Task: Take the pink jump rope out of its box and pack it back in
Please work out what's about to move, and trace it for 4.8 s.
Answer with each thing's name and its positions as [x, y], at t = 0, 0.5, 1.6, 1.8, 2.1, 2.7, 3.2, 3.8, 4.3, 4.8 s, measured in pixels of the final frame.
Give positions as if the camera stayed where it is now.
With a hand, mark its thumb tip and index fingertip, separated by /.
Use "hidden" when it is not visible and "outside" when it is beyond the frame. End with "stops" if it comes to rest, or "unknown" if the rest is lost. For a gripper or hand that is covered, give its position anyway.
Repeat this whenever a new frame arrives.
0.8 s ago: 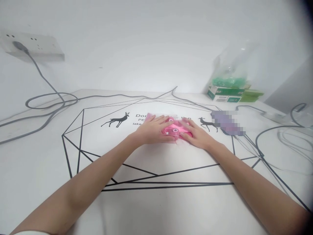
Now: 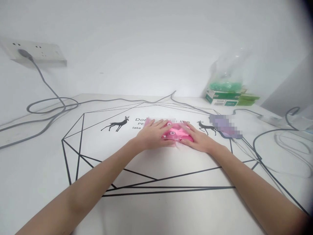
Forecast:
pink jump rope: [176, 133] [170, 133] [168, 132] [165, 133] [162, 133] stops
right hand: [182, 142]/[181, 124] [177, 140]/[176, 124] [179, 141]/[176, 125] [178, 140]/[174, 126] [174, 140]/[172, 127] [176, 141]/[170, 130] [175, 141]/[170, 129] [178, 139]/[173, 139] [178, 139]/[170, 135] [177, 139]/[170, 131]

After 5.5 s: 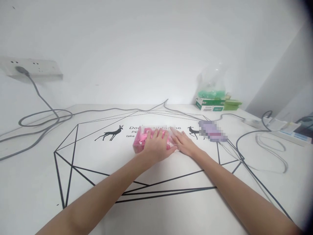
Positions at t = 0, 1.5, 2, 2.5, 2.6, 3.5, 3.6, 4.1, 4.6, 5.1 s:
left hand: [177, 148]/[168, 133] [168, 148]/[170, 144] [168, 150]/[169, 145] [168, 151]/[169, 145] [168, 151]/[169, 145] [169, 147]/[174, 139] [169, 147]/[174, 137] [170, 147]/[175, 139] [170, 147]/[171, 143] [170, 145]/[170, 143]
right hand: [171, 137]/[168, 128] [171, 141]/[169, 127] [170, 135]/[164, 123] [169, 133]/[162, 126] [169, 133]/[163, 126] [171, 141]/[165, 132] [171, 143]/[165, 132] [173, 140]/[167, 135] stops

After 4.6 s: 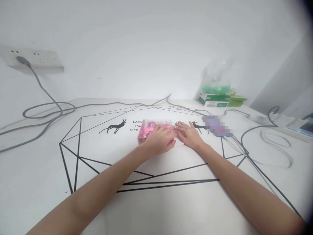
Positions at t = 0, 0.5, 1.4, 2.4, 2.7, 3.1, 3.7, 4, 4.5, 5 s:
pink jump rope: [157, 133] [157, 133] [158, 131] [158, 132] [160, 133] [161, 130] [162, 127] stops
clear plastic box with pink end: [157, 134] [158, 133] [157, 132] [157, 134] [159, 134] [161, 132] [162, 129] stops
left hand: [174, 140]/[175, 136] [175, 138]/[174, 136] [168, 142]/[163, 122] unknown
right hand: [178, 132]/[173, 128] [176, 132]/[171, 128] [165, 136]/[166, 120] [171, 136]/[167, 127] [159, 148]/[159, 132] [168, 143]/[162, 131] [173, 135]/[168, 126] [174, 132]/[170, 125] [182, 132]/[180, 127] [181, 133]/[179, 130]

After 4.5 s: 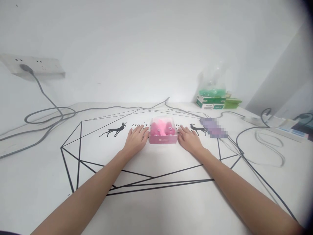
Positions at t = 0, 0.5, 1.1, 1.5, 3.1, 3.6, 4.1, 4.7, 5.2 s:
pink jump rope: [163, 129] [163, 129] [163, 129] [163, 129] [162, 129] [161, 134] [160, 136] stops
left hand: [147, 133]/[149, 129] [148, 136]/[148, 132] [148, 136]/[148, 131] [145, 131]/[147, 126] [172, 139]/[165, 130] [161, 145]/[162, 138] [167, 144]/[164, 130] [162, 146]/[164, 132] [165, 145]/[165, 131]
right hand: [180, 134]/[178, 129] [179, 136]/[177, 132] [179, 136]/[177, 132] [182, 131]/[178, 126] [176, 134]/[170, 128] [175, 135]/[170, 132] stops

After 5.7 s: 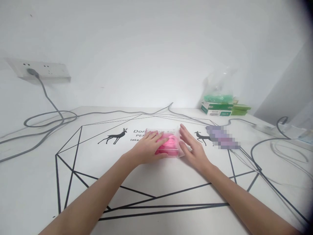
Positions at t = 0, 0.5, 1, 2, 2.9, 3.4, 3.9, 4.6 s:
left hand: [169, 155]/[168, 138] [172, 154]/[171, 135] [171, 153]/[172, 137] [175, 155]/[175, 142] [175, 156]/[177, 140] [176, 158]/[178, 140] [176, 161]/[177, 135] [173, 156]/[173, 139]
right hand: [181, 144]/[178, 129] [178, 149]/[169, 140] [183, 145]/[173, 140] [184, 150]/[174, 138] [178, 141]/[172, 130] [178, 142]/[173, 129] [177, 144]/[172, 133] [172, 151]/[168, 137]

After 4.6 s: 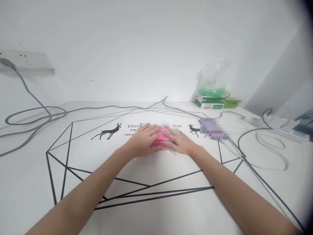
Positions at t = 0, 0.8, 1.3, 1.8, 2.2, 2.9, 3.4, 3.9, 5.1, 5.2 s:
left hand: [166, 148]/[166, 133] [185, 170]/[179, 158] [189, 171]/[183, 154] stops

